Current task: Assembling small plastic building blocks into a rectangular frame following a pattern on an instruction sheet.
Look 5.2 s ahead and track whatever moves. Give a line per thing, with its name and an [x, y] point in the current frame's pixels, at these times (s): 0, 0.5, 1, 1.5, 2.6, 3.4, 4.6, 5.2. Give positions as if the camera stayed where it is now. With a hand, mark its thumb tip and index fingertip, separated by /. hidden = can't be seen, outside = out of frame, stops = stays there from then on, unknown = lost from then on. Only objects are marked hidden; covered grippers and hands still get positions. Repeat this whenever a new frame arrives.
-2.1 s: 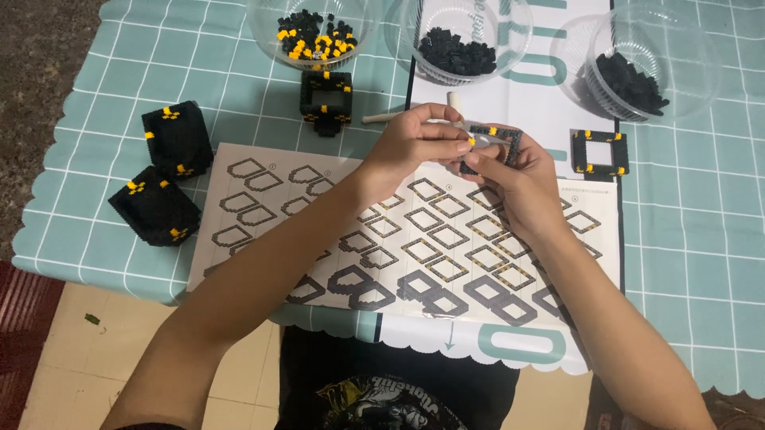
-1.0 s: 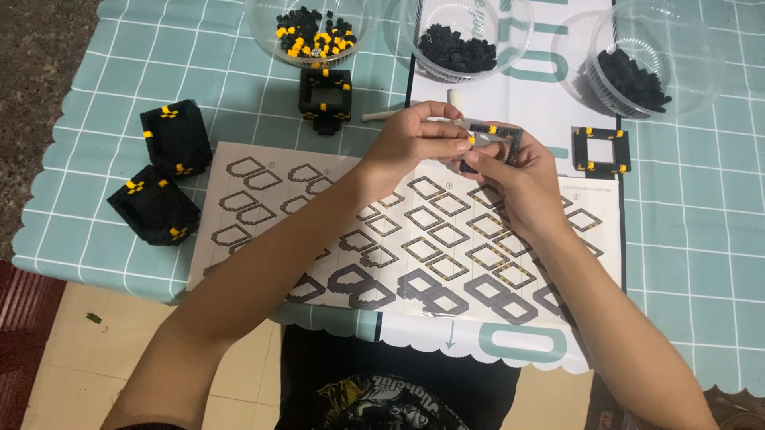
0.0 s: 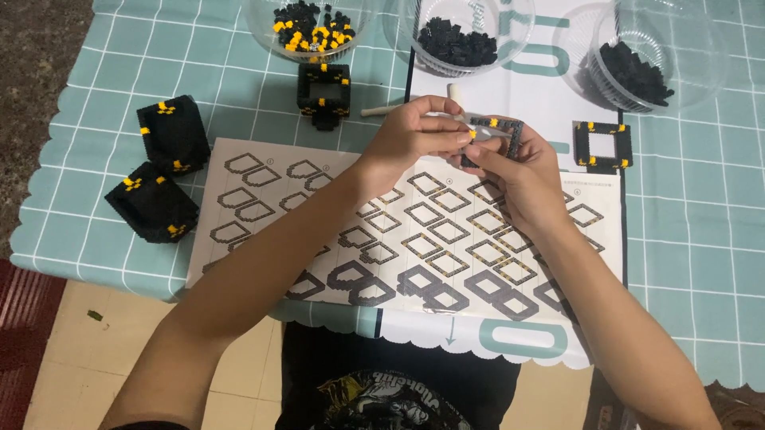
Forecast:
left hand: [469, 137]/[463, 113] [469, 134]/[464, 114] [467, 130]/[463, 114] [466, 127]/[461, 112] [463, 121]/[459, 110] [463, 123]/[459, 110] stops

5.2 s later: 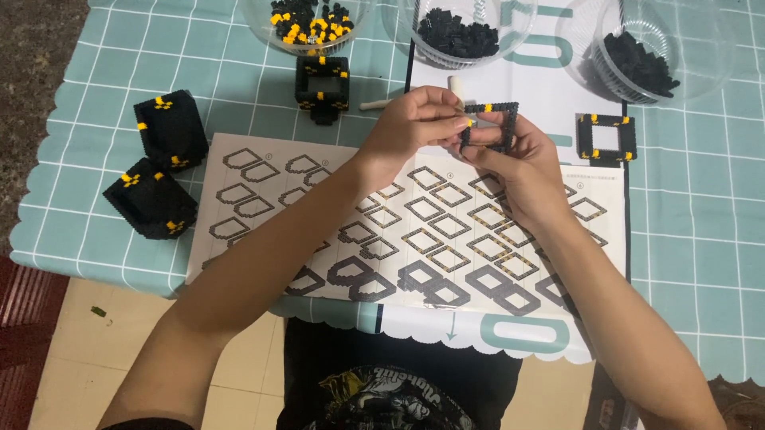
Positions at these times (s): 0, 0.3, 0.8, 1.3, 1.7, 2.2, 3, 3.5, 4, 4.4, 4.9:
small gray plastic tool: [479, 121] [479, 120] [478, 120] [480, 123] [477, 122] [473, 121] [463, 108] [465, 111] hidden hidden hidden
left hand: [466, 120]/[461, 104] [465, 119]/[460, 104] [464, 118]/[460, 103] [477, 128]/[460, 105] [475, 128]/[451, 107] [473, 127]/[458, 107] [465, 117]/[449, 100] [467, 119]/[450, 98] [473, 123]/[472, 107] [475, 125]/[467, 98] [479, 128]/[467, 98]
right hand: [467, 156]/[478, 119] [465, 159]/[477, 118] [466, 158]/[477, 117] [468, 147]/[478, 121] [468, 143]/[482, 125] [469, 143]/[481, 126] [484, 131]/[469, 128] [487, 129]/[467, 133] [467, 141]/[468, 134] [468, 139]/[477, 124] [469, 140]/[487, 134]

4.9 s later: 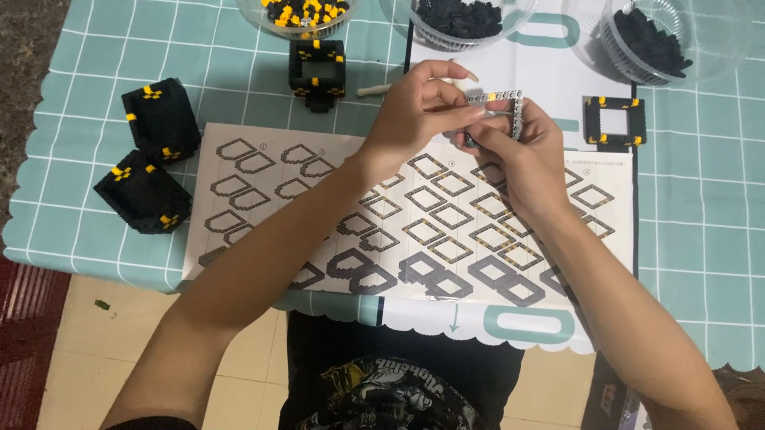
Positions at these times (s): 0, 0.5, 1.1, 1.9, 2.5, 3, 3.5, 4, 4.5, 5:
black and yellow block frame: [494, 118] [496, 122] [486, 130] [489, 140] [481, 135] [498, 116] [494, 108] [493, 114] [498, 115] [513, 100]
small gray plastic tool: hidden [483, 114] [474, 102] [479, 107] [468, 104] [474, 102] [479, 108] [483, 115] [487, 120] hidden
left hand: [481, 112]/[469, 80] [477, 110]/[479, 81] [474, 121]/[467, 92] [482, 131]/[478, 96] [467, 122]/[467, 96] [483, 111]/[470, 96] [453, 98]/[455, 103] [475, 123]/[471, 107] [478, 117]/[477, 110] [500, 153]/[501, 144]
right hand: [471, 126]/[490, 118] [472, 127]/[495, 123] [463, 137]/[485, 109] [464, 142]/[492, 117] [469, 144]/[498, 114] [477, 121]/[502, 100] [482, 126]/[479, 96] [461, 143]/[480, 114] [462, 144]/[471, 107] [480, 127]/[487, 100]

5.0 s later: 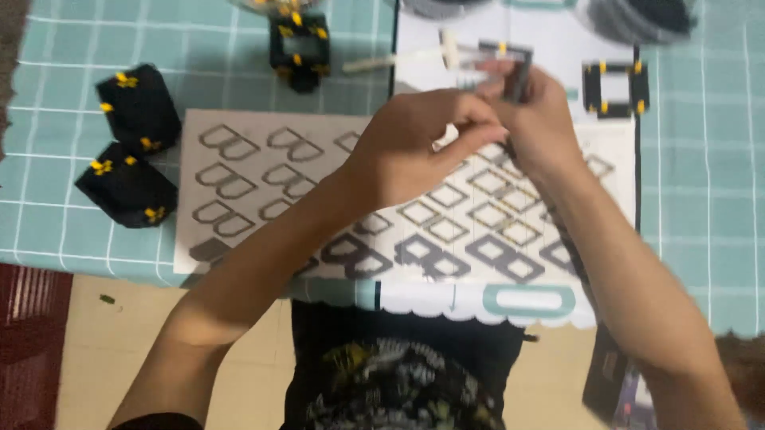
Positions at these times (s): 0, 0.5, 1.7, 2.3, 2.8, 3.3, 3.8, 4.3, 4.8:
black and yellow block frame: [504, 72] [490, 81] [482, 72] [472, 64] [475, 62] [473, 63] [468, 78] [474, 63] [472, 70]
left hand: [491, 129]/[492, 119] [466, 91]/[452, 72] [455, 107]/[452, 97] [453, 95]/[449, 81] [454, 91]/[452, 88] [450, 95]/[451, 92] [450, 97]/[453, 95] [451, 93]/[453, 89] [453, 97]/[450, 95]
right hand: [470, 102]/[477, 73] [463, 117]/[466, 74] [459, 109]/[468, 61] [493, 89]/[484, 71] [492, 84]/[492, 77] [488, 81]/[490, 79] [488, 82]/[490, 101] [482, 84]/[490, 85] [486, 84]/[491, 83]

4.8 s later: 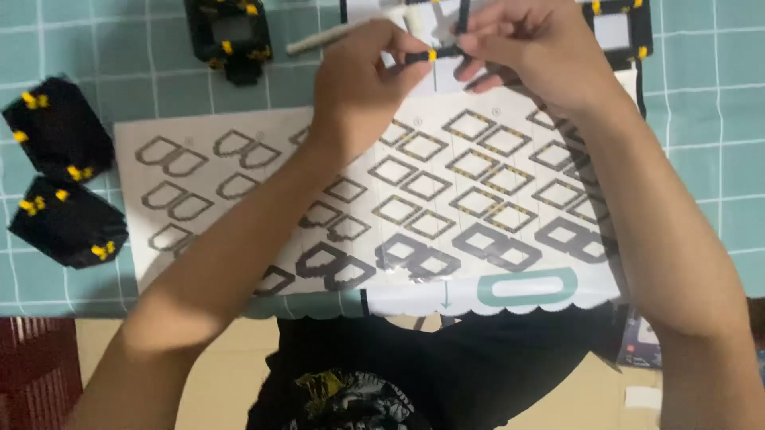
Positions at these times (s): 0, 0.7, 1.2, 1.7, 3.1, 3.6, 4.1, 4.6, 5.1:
black and yellow block frame: [442, 29] [443, 30] [441, 23] [439, 20] [443, 12] [444, 8] [444, 12] [453, 16] [450, 33]
short black block strip: hidden hidden hidden hidden hidden hidden hidden outside [489, 17]
left hand: [423, 65]/[419, 63] [424, 65]/[421, 64] [426, 65]/[420, 60] [421, 64]/[420, 50] [427, 47]/[425, 35] [427, 49]/[423, 35] [425, 52]/[424, 40] [431, 55]/[432, 41] [431, 70]/[433, 53]

